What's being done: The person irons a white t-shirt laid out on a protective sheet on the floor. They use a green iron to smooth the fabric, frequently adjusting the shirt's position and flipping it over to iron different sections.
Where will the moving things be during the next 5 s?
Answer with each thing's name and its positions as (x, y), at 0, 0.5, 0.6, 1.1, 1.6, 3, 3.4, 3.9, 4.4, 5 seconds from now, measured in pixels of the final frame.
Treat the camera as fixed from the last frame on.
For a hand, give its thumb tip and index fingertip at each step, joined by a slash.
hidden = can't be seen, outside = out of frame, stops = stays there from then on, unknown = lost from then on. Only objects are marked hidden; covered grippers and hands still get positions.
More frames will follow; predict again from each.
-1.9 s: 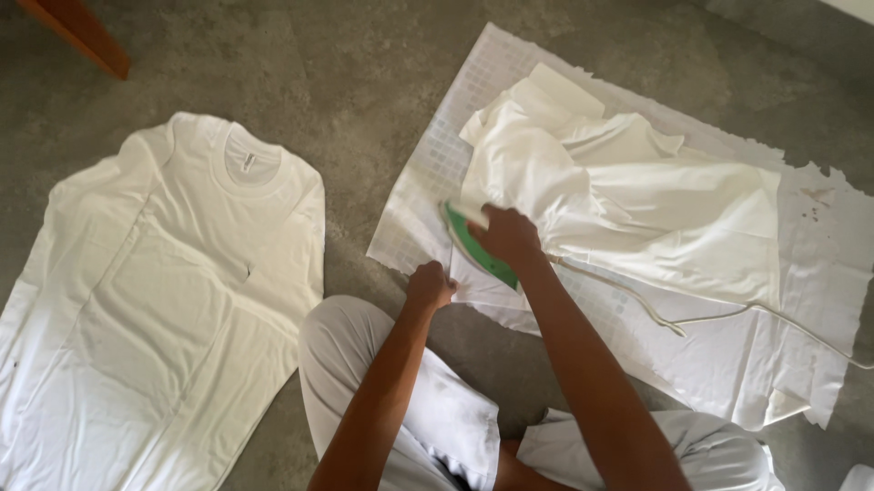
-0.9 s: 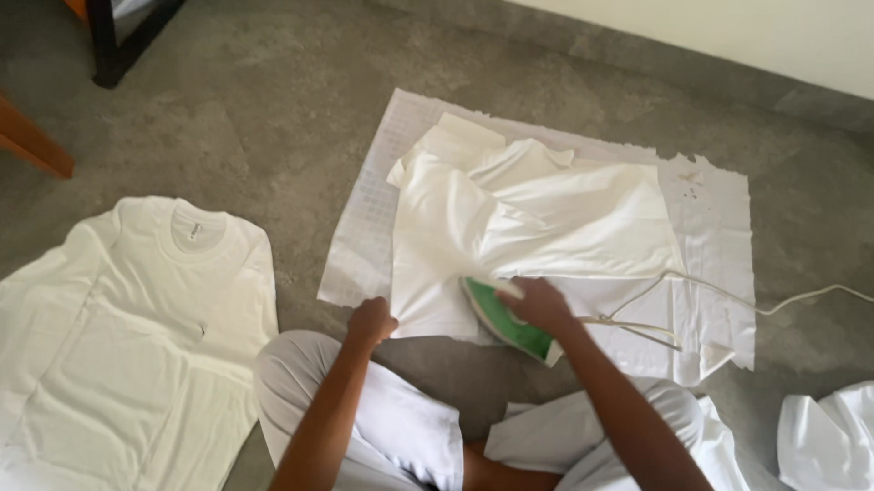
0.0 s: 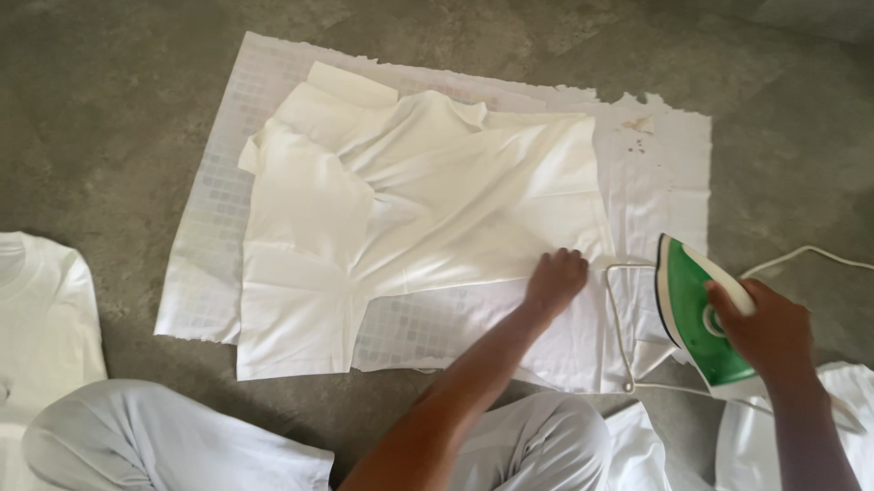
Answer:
green and white iron: (706, 316) (734, 329) (743, 325) (687, 320) (452, 279) (439, 265) (405, 269) (389, 257) (506, 293) (408, 279)
white short-sleeved t-shirt: (417, 211) (425, 206) (433, 209) (438, 217) (432, 206) (438, 210) (429, 222) (432, 224) (424, 226) (424, 225)
left hand: (566, 276)/(575, 271) (587, 268)/(590, 267) (596, 289)/(598, 289) (502, 298)/(503, 291) (301, 309)/(255, 281) (295, 321)/(279, 315) (299, 357)/(279, 351) (293, 342)/(286, 348) (286, 379)/(278, 353) (271, 296)/(237, 277)
right hand: (710, 285)/(730, 318) (736, 299)/(743, 308) (749, 292)/(752, 302) (675, 297)/(697, 291) (425, 268)/(459, 256) (411, 250)/(447, 238) (374, 262)/(412, 245) (358, 241)/(396, 232) (487, 287)/(513, 267) (388, 277)/(418, 255)

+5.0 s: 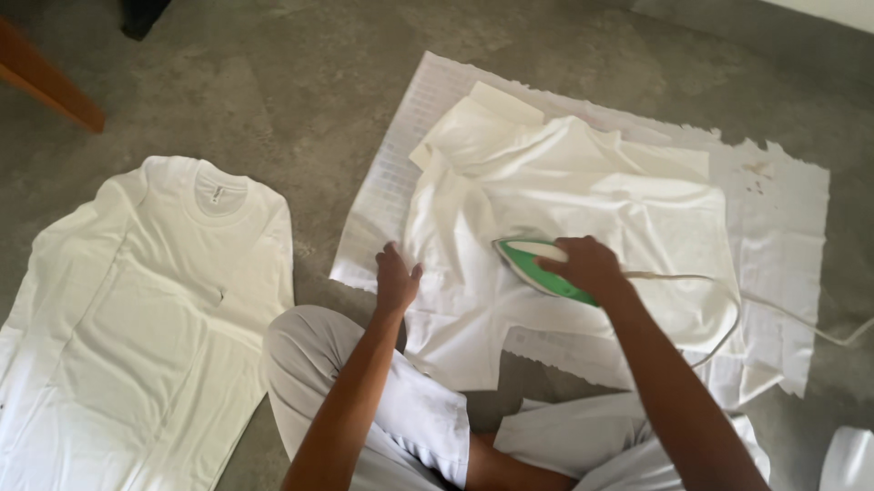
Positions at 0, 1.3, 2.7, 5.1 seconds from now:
green and white iron: (545, 267) (602, 268) (589, 276) outside
left hand: (419, 264)/(394, 244) (410, 285)/(395, 279) (445, 293)/(415, 244) unknown
right hand: (533, 261)/(553, 249) (587, 262)/(606, 251) (559, 267)/(597, 284) outside

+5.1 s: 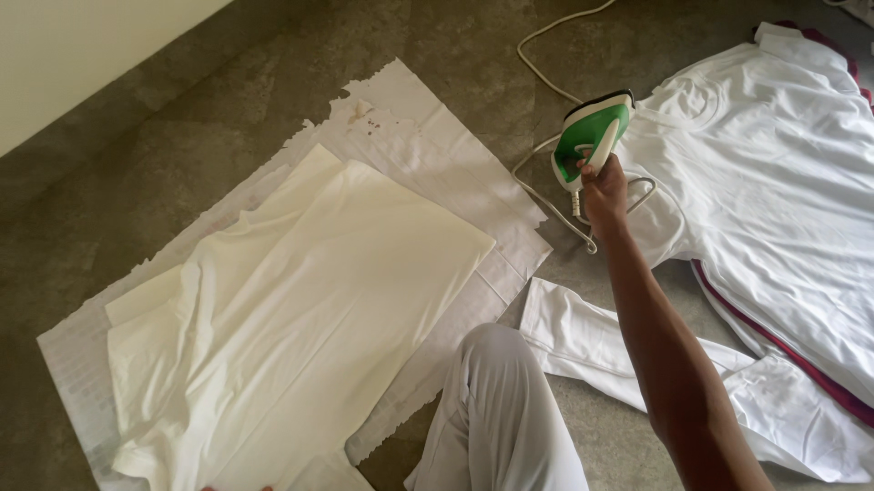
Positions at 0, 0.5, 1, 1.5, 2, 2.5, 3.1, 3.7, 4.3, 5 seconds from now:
white short-sleeved t-shirt: (287, 321) (287, 321) (284, 326) (272, 337) (218, 341) outside (258, 346) (283, 351) (250, 357) (248, 356)
right hand: (587, 160)/(588, 152) (536, 276)/(546, 253) (381, 444)/(368, 435) (377, 364)/(347, 340) (394, 274)/(355, 268) (404, 314)/(414, 314) (337, 198)/(331, 165) (434, 371)/(418, 313) (410, 301)/(412, 299) (393, 333)/(413, 333)

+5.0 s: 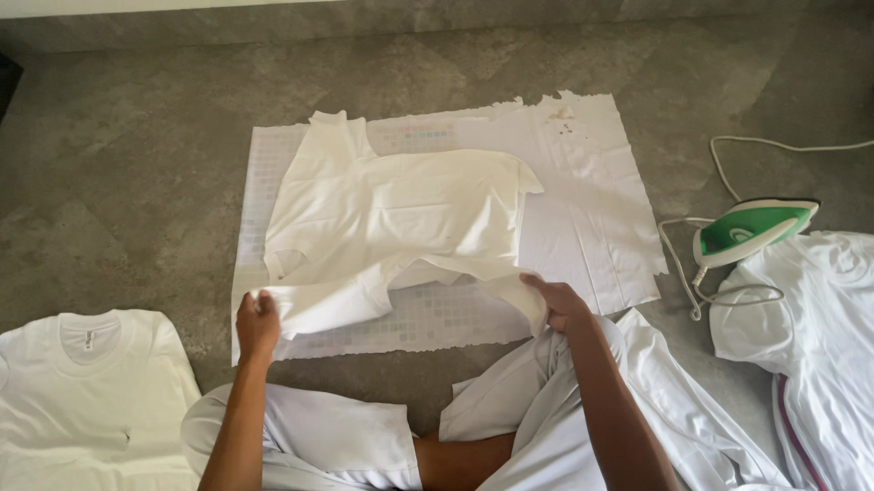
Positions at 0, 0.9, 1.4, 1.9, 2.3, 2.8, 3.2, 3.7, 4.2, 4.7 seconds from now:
white short-sleeved t-shirt: (403, 225) (400, 250) (409, 258) (406, 258) (407, 271) (413, 264) (405, 265) (427, 266) (410, 266) (411, 263)
left hand: (262, 290)/(267, 301) (261, 345)/(250, 350) (304, 290)/(271, 285) (297, 286)/(273, 292) (281, 326)/(256, 324) (288, 305)/(275, 317) (292, 258)/(262, 250) (280, 178)/(273, 181) (274, 228)/(238, 224) (267, 303)/(255, 316)
right hand: (518, 272)/(520, 287) (541, 307)/(550, 271) (536, 272)/(563, 258) (503, 240)/(519, 244) (549, 207)/(565, 210) (526, 152)/(535, 149) (517, 229)/(546, 217) (543, 224)/(551, 235) (537, 249)/(561, 261) (559, 264)/(575, 277)

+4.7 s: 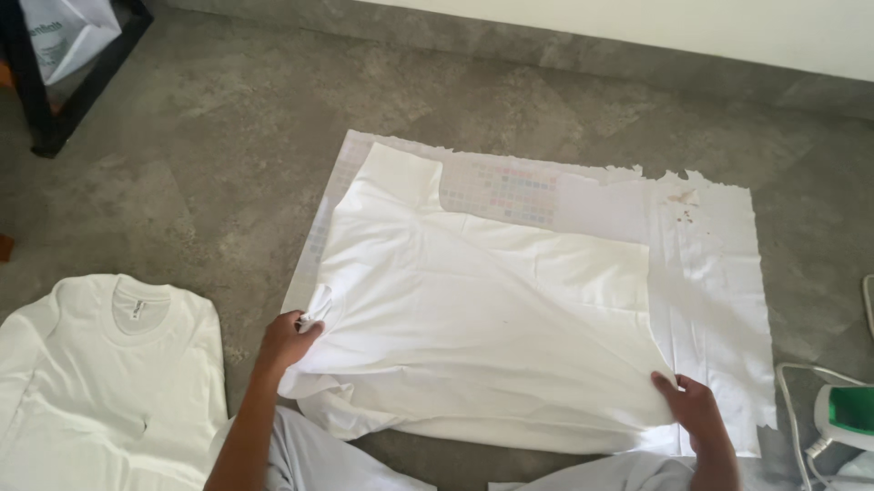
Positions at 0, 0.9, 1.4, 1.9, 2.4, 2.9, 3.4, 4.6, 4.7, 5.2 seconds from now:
green and white iron: (847, 415) (847, 415) (847, 415) outside (615, 313) (528, 281) (522, 284) (602, 306) (589, 313) (562, 301)
left hand: (320, 324)/(304, 332) (358, 372)/(354, 324) unknown
right hand: (649, 376)/(665, 398) (621, 393)/(624, 370) (865, 419)/outside outside (616, 310)/(639, 301) (502, 262)/(538, 267) (494, 261)/(530, 266) (583, 306)/(606, 295) (576, 314)/(599, 303) (541, 301)/(568, 288)

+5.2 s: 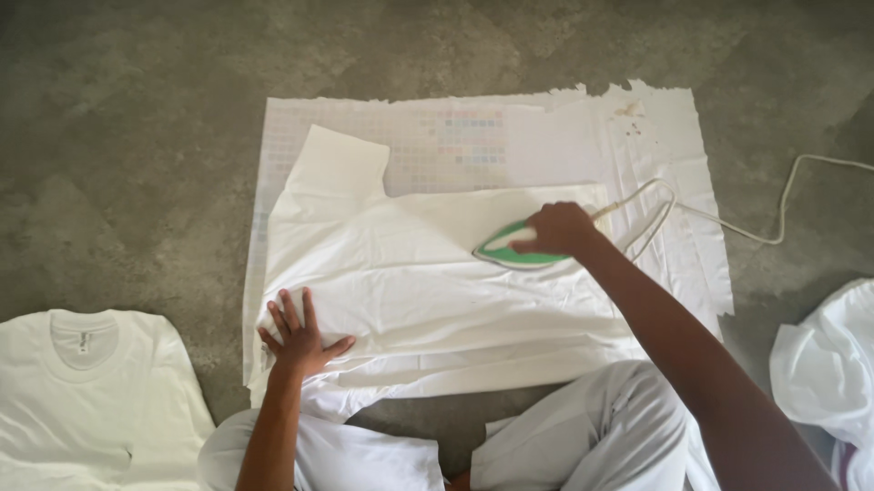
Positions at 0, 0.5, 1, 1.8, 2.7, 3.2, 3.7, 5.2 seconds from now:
green and white iron: (526, 244) (492, 239) (434, 247) (334, 263) (301, 264) (294, 277) (311, 266) (314, 204)
left hand: (354, 341)/(306, 291) (353, 341)/(306, 291) (353, 343)/(305, 292) (318, 317)/(283, 301) (280, 312)/(275, 311) (280, 309)/(274, 311) (282, 309)/(277, 312) (331, 331)/(296, 282)
right hand: (504, 249)/(529, 231) (468, 235)/(500, 222) (407, 242)/(442, 226) (313, 261)/(341, 239) (275, 252)/(314, 238) (269, 273)/(298, 250) (279, 248)/(322, 238) (301, 191)/(310, 180)

